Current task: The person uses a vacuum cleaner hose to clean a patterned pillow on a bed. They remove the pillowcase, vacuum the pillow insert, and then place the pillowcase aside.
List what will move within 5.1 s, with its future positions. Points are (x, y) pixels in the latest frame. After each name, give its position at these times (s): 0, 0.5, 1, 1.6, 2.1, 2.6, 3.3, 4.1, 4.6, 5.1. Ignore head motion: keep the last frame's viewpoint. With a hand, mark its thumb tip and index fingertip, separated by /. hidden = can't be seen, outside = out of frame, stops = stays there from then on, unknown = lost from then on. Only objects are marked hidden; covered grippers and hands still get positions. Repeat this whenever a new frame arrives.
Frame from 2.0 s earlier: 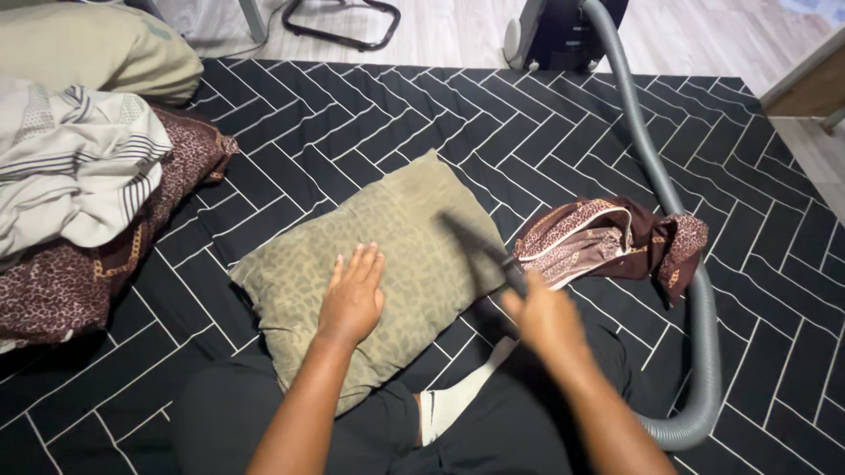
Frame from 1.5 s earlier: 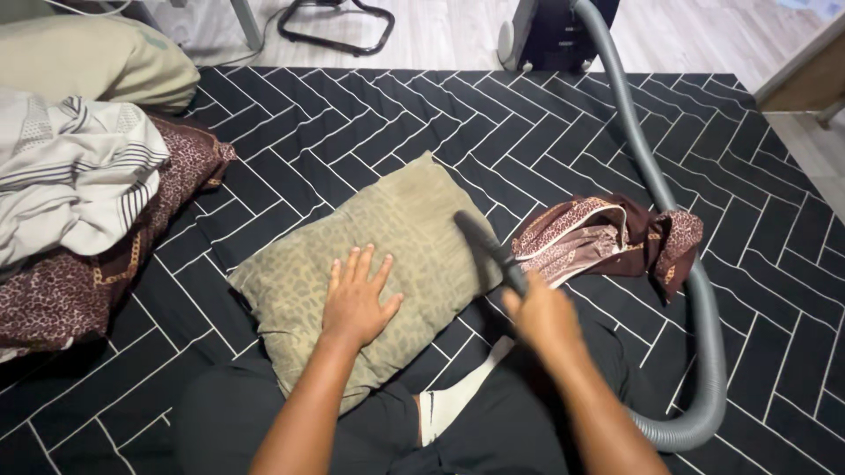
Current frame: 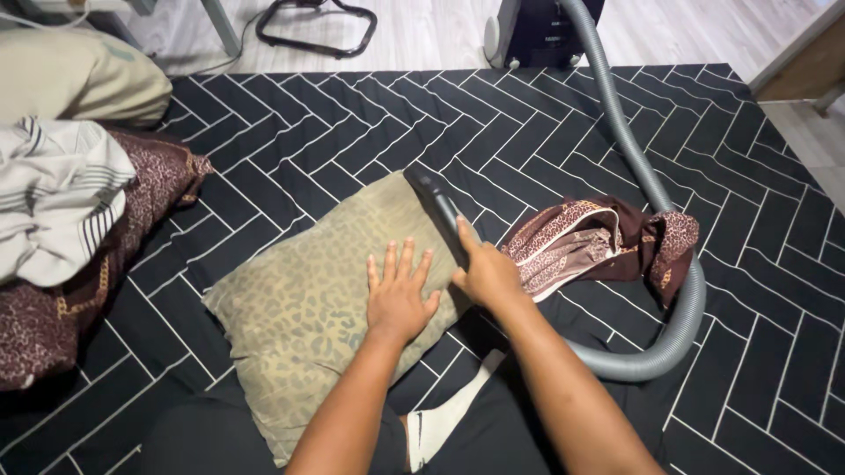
beige leopard-print pillow: (341, 301) (343, 296) (350, 279) (347, 287) (344, 289) (346, 290) (350, 289) (349, 287) (350, 287) (349, 280)
gray vacuum hose with black nozzle: (446, 215) (464, 237) (504, 280) (468, 255) (395, 216) (393, 228) (371, 227) (357, 230) (367, 243) (402, 298)
left hand: (437, 294)/(429, 247) (436, 294)/(427, 250) (396, 276)/(380, 240) (388, 289)/(355, 242) (382, 295)/(332, 249) (379, 306)/(345, 256) (375, 307)/(351, 260) (370, 309)/(347, 265) (357, 294)/(325, 258) (339, 305)/(306, 262)
right hand: (459, 274)/(465, 214) (483, 319)/(488, 252) (529, 376)/(532, 297) (496, 349)/(498, 272) (423, 290)/(421, 222) (425, 313)/(424, 241) (411, 308)/(405, 236) (390, 306)/(384, 233) (409, 330)/(397, 252) (451, 391)/(432, 302)

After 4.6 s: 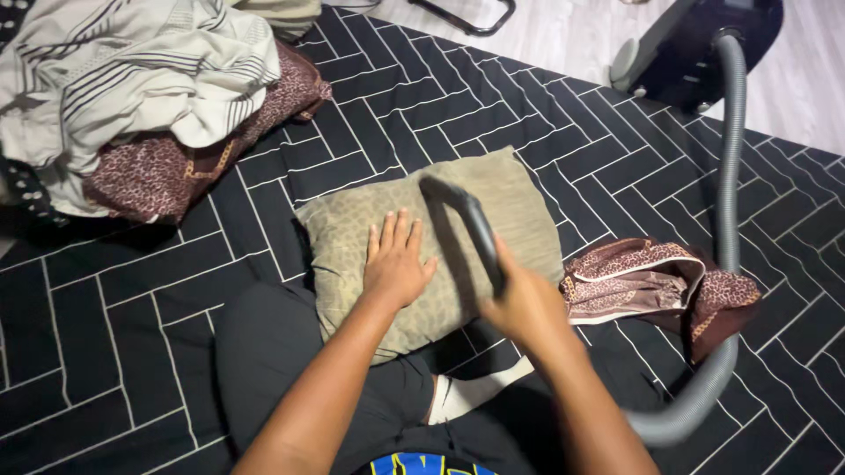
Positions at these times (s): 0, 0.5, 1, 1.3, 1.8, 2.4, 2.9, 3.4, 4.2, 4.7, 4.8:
beige leopard-print pillow: (430, 251) (431, 244) (430, 248) (429, 249) (431, 250) (434, 246) (439, 245) (447, 242) (434, 246) (435, 252) (429, 263)
gray vacuum hose with black nozzle: (473, 214) (491, 274) (460, 223) (466, 249) (477, 271) (445, 265) (397, 220) (352, 231) (477, 260) (539, 281) (548, 283)
left hand: (435, 259)/(416, 216) (416, 263)/(397, 215) (416, 267)/(384, 211) (418, 262)/(383, 208) (389, 239)/(361, 206) (380, 241)/(313, 212) (343, 223)/(326, 202) (328, 218)/(325, 202) (392, 234)/(387, 197) (399, 215)/(386, 219) (393, 219)/(381, 224)
right hand: (485, 306)/(497, 231) (511, 375)/(519, 287) (479, 319)/(488, 245) (486, 341)/(493, 266) (496, 367)/(501, 280) (475, 360)/(474, 275) (428, 311)/(426, 234) (391, 305)/(388, 236) (497, 340)/(508, 276) (541, 368)/(568, 305) (544, 371)/(576, 308)

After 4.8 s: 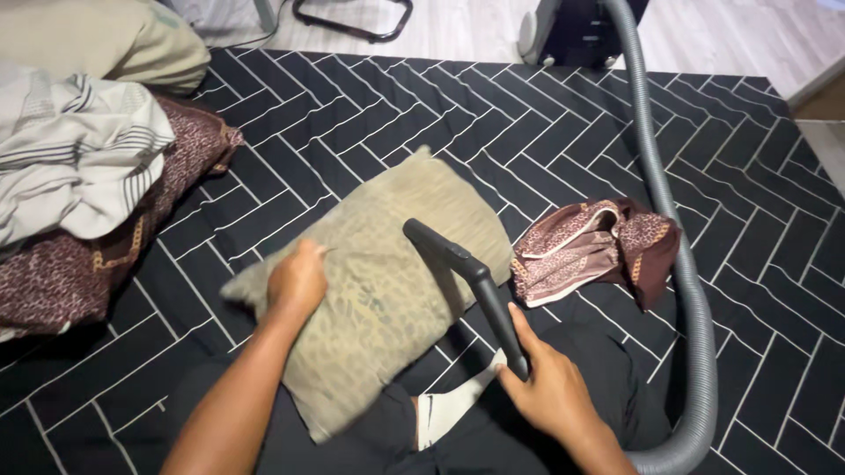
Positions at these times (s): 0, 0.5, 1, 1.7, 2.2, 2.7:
beige leopard-print pillow: (374, 288) (414, 318) (411, 314) (399, 311) (400, 319) (398, 324)
gray vacuum hose with black nozzle: (482, 282) (458, 244) (508, 304) (477, 308) (453, 255) (433, 220)
left hand: (324, 254)/(315, 262) (420, 278)/(406, 260) (421, 277)/(390, 227) (362, 248)/(354, 254) (426, 286)/(398, 244) (416, 277)/(405, 265)
right hand: (498, 371)/(513, 301) (469, 307)/(484, 259) (516, 377)/(529, 312) (495, 386)/(504, 320) (464, 325)/(476, 269) (441, 275)/(455, 226)

